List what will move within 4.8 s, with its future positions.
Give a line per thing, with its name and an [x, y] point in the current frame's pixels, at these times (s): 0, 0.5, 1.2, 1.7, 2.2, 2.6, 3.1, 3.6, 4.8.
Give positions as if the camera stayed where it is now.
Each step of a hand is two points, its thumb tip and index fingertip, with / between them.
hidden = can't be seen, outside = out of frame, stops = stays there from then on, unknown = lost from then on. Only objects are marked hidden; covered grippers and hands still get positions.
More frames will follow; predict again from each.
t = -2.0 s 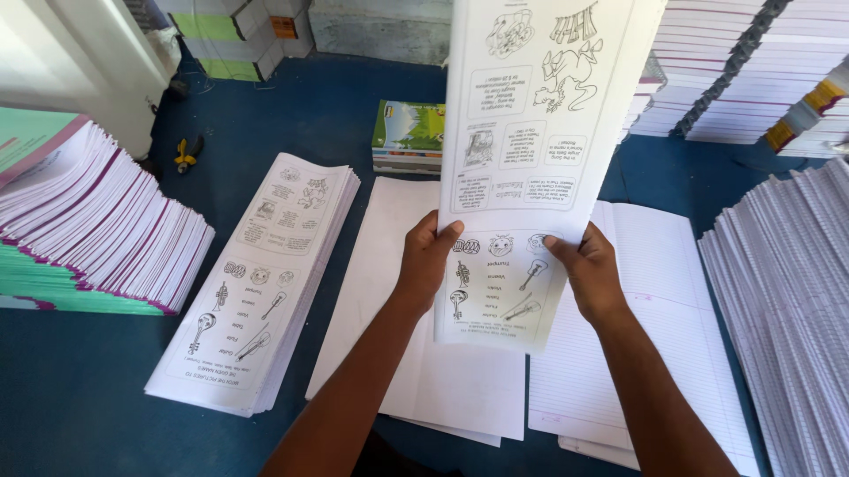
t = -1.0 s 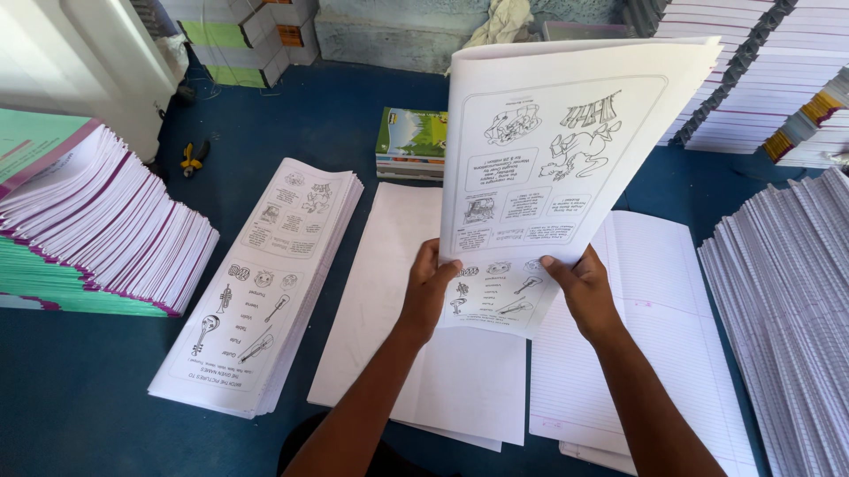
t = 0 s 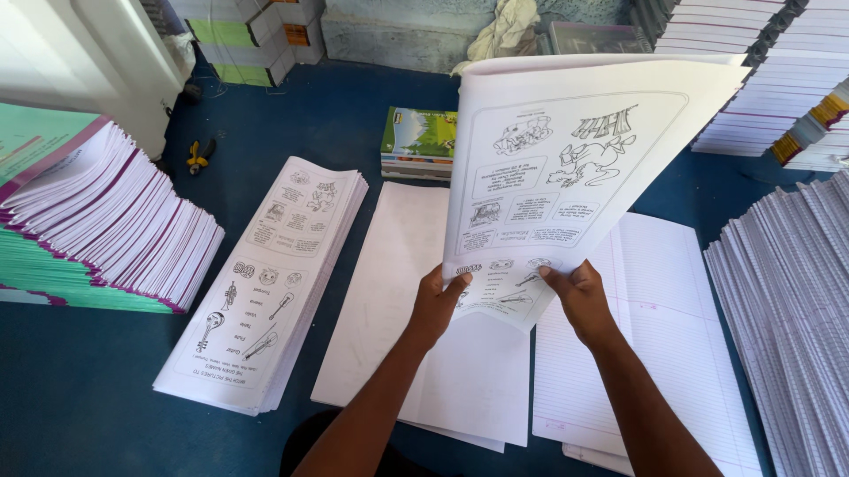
folded illustrated paper booklet: [527, 228] [515, 207] [364, 185] [280, 234] [279, 258] stops
left hand: [470, 275]/[473, 268] [461, 253]/[466, 250] [314, 202]/[318, 192] [239, 251]/[239, 242] [237, 278]/[231, 267] [242, 279]/[232, 272] [246, 279]/[237, 274] [256, 263]/[224, 234] [456, 399]/[460, 375]
right hand: [543, 270]/[543, 254] [535, 274]/[533, 266] [382, 241]/[385, 232] [298, 284]/[309, 270] [288, 304]/[299, 290] [288, 306]/[306, 286] [270, 312]/[322, 295] [339, 287]/[356, 274] [573, 435]/[582, 408]

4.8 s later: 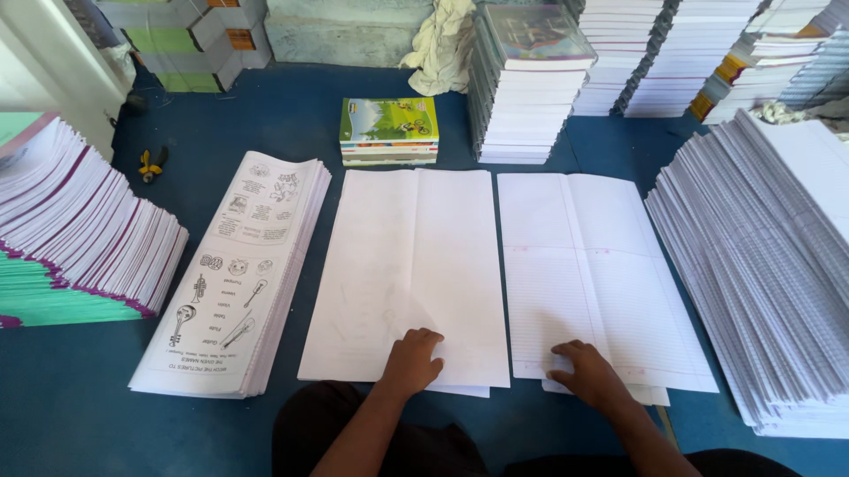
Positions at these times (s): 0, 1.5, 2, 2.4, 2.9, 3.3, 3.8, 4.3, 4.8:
large ruled paper sheet: [584, 252] [582, 255] [577, 255] [582, 259] [574, 259] [575, 259] [573, 259] [576, 255] [567, 258]
folded bundle of ruled paper: [823, 192] [823, 192] [823, 192] [823, 192] [823, 192] outside outside outside [703, 203]
left hand: [439, 362]/[441, 339] [445, 362]/[442, 343] [489, 331]/[484, 328] [530, 317]/[520, 334] [523, 328]/[522, 333] [523, 328]/[521, 334] [524, 327]/[524, 335] [523, 324]/[525, 331] [514, 303]/[508, 313]
right hand: [551, 375]/[557, 351] [548, 352]/[555, 355] [563, 341]/[564, 342] [561, 348]/[565, 344] [668, 267]/[679, 254] [783, 247]/[848, 223] [810, 256]/[830, 272] [820, 220]/[828, 222] [700, 201]/[725, 178]

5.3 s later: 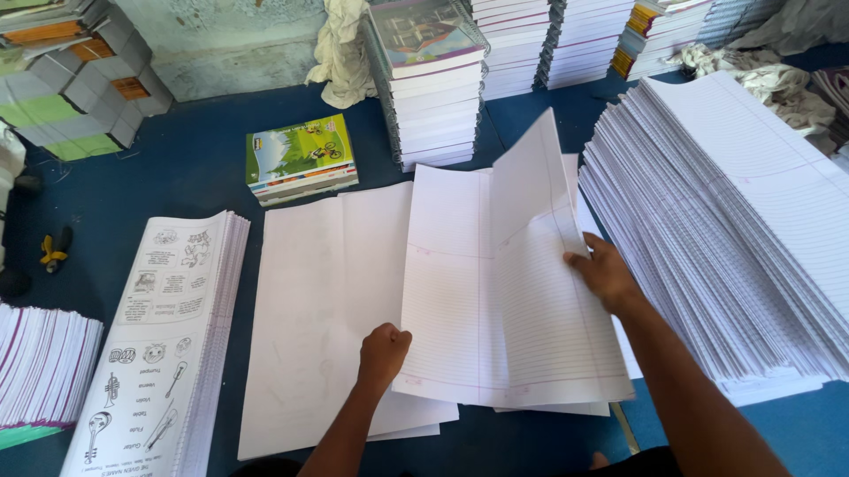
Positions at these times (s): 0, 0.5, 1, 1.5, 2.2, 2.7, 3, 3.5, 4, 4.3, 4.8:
large ruled paper sheet: [488, 262] [488, 264] [487, 263] [489, 265] [515, 258] [536, 264] [537, 265] [532, 267] stops
folded bundle of ruled paper: [547, 245] [540, 262] [540, 263] [541, 266] [565, 265] hidden hidden hidden hidden hidden hidden
left hand: [405, 337]/[398, 349] [406, 342]/[401, 353] [406, 340]/[402, 351] [418, 334]/[415, 345] [533, 332]/[531, 343] [488, 316]/[485, 302] [499, 334]/[491, 310] [496, 326]/[485, 311] [487, 316]/[492, 320] [494, 325]/[495, 331] [493, 320]/[491, 327]
right hand: [568, 255]/[574, 243] [568, 275]/[576, 265] [569, 278]/[578, 266] [571, 281]/[580, 270] [579, 290]/[591, 277] [579, 293]/[587, 277] [585, 288]/[584, 280] [567, 295]/[582, 282] [566, 290]/[571, 287] [557, 291]/[565, 289] [559, 283]/[568, 294]

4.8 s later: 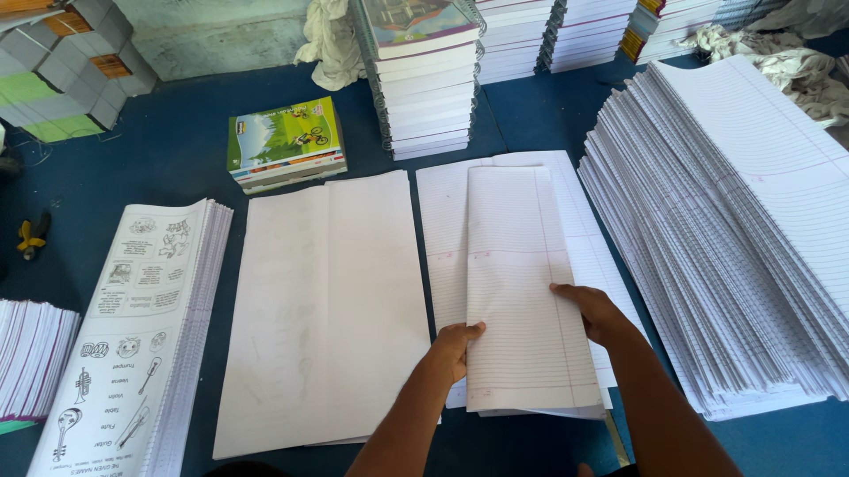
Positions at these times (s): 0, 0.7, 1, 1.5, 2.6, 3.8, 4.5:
large ruled paper sheet: [520, 268] [518, 273] [514, 270] [465, 274] [387, 292] stops
left hand: [483, 324]/[482, 330] [464, 330]/[450, 323] [370, 327]/[371, 322] [250, 381]/[232, 374] [238, 387]/[226, 386] [231, 379]/[222, 384] [221, 378]/[219, 379]
right hand: [554, 286]/[564, 296] [543, 301]/[556, 293] [541, 299]/[551, 292] [485, 308]/[503, 298] [413, 322]/[425, 311] stops

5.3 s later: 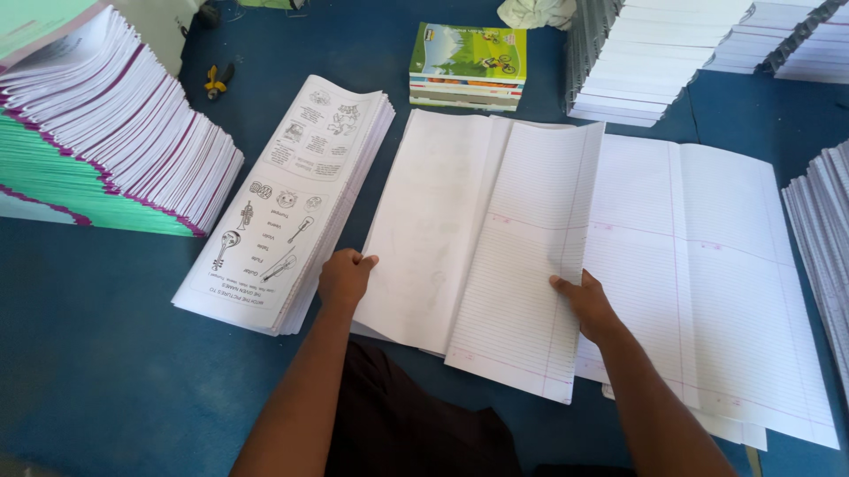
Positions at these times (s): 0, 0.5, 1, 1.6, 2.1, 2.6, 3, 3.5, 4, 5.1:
large ruled paper sheet: [532, 238] [531, 234] [528, 232] [529, 231] [531, 230] [564, 234] hidden hidden hidden hidden
large sheet with illustrated back: [480, 225] [477, 227] [475, 227] [469, 225] [470, 221] [518, 214] [524, 226] stops
left hand: [375, 260]/[363, 272] [378, 256]/[366, 267] [379, 245]/[371, 262] [403, 234]/[404, 252] [434, 237]/[433, 254] [515, 266]/[521, 272] [458, 258]/[458, 251] [476, 283]/[472, 265] [474, 278]/[471, 275] [478, 279]/[482, 283]
right hand: [554, 278]/[562, 274] [557, 266]/[566, 263] [550, 263]/[560, 261] [552, 263]/[562, 260] [553, 263]/[562, 260] [555, 262]/[562, 261] [558, 264]/[564, 259] [555, 267]/[558, 255] [558, 262]/[556, 255] [584, 244]/[562, 271]

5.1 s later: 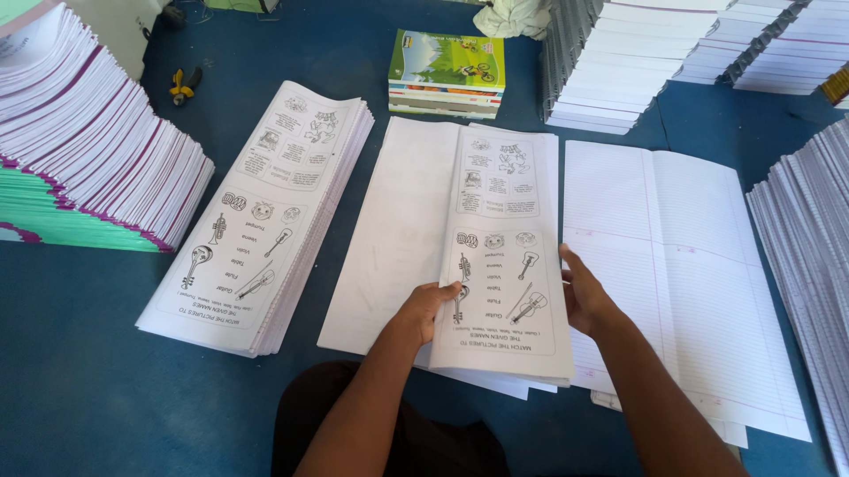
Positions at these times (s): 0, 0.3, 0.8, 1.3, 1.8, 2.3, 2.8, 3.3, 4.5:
large sheet with illustrated back: [501, 236] [503, 236] [507, 234] [520, 200] [556, 158] [562, 150] [563, 153] [545, 153] [335, 124]
left hand: [459, 284]/[463, 288] [462, 290]/[464, 293] [450, 274]/[457, 274] [466, 209]/[469, 208] [482, 183]/[489, 174] [481, 195]/[485, 188] [496, 213]/[503, 207] [472, 254]/[469, 246] [256, 178]/[253, 188]
right hand: [563, 247]/[541, 274] [535, 271]/[534, 277] [544, 275]/[543, 260] [565, 262]/[558, 240] [603, 198]/[614, 181] [605, 197]/[619, 174] [587, 215]/[599, 187] [567, 252]/[578, 227] [364, 216]/[363, 204]

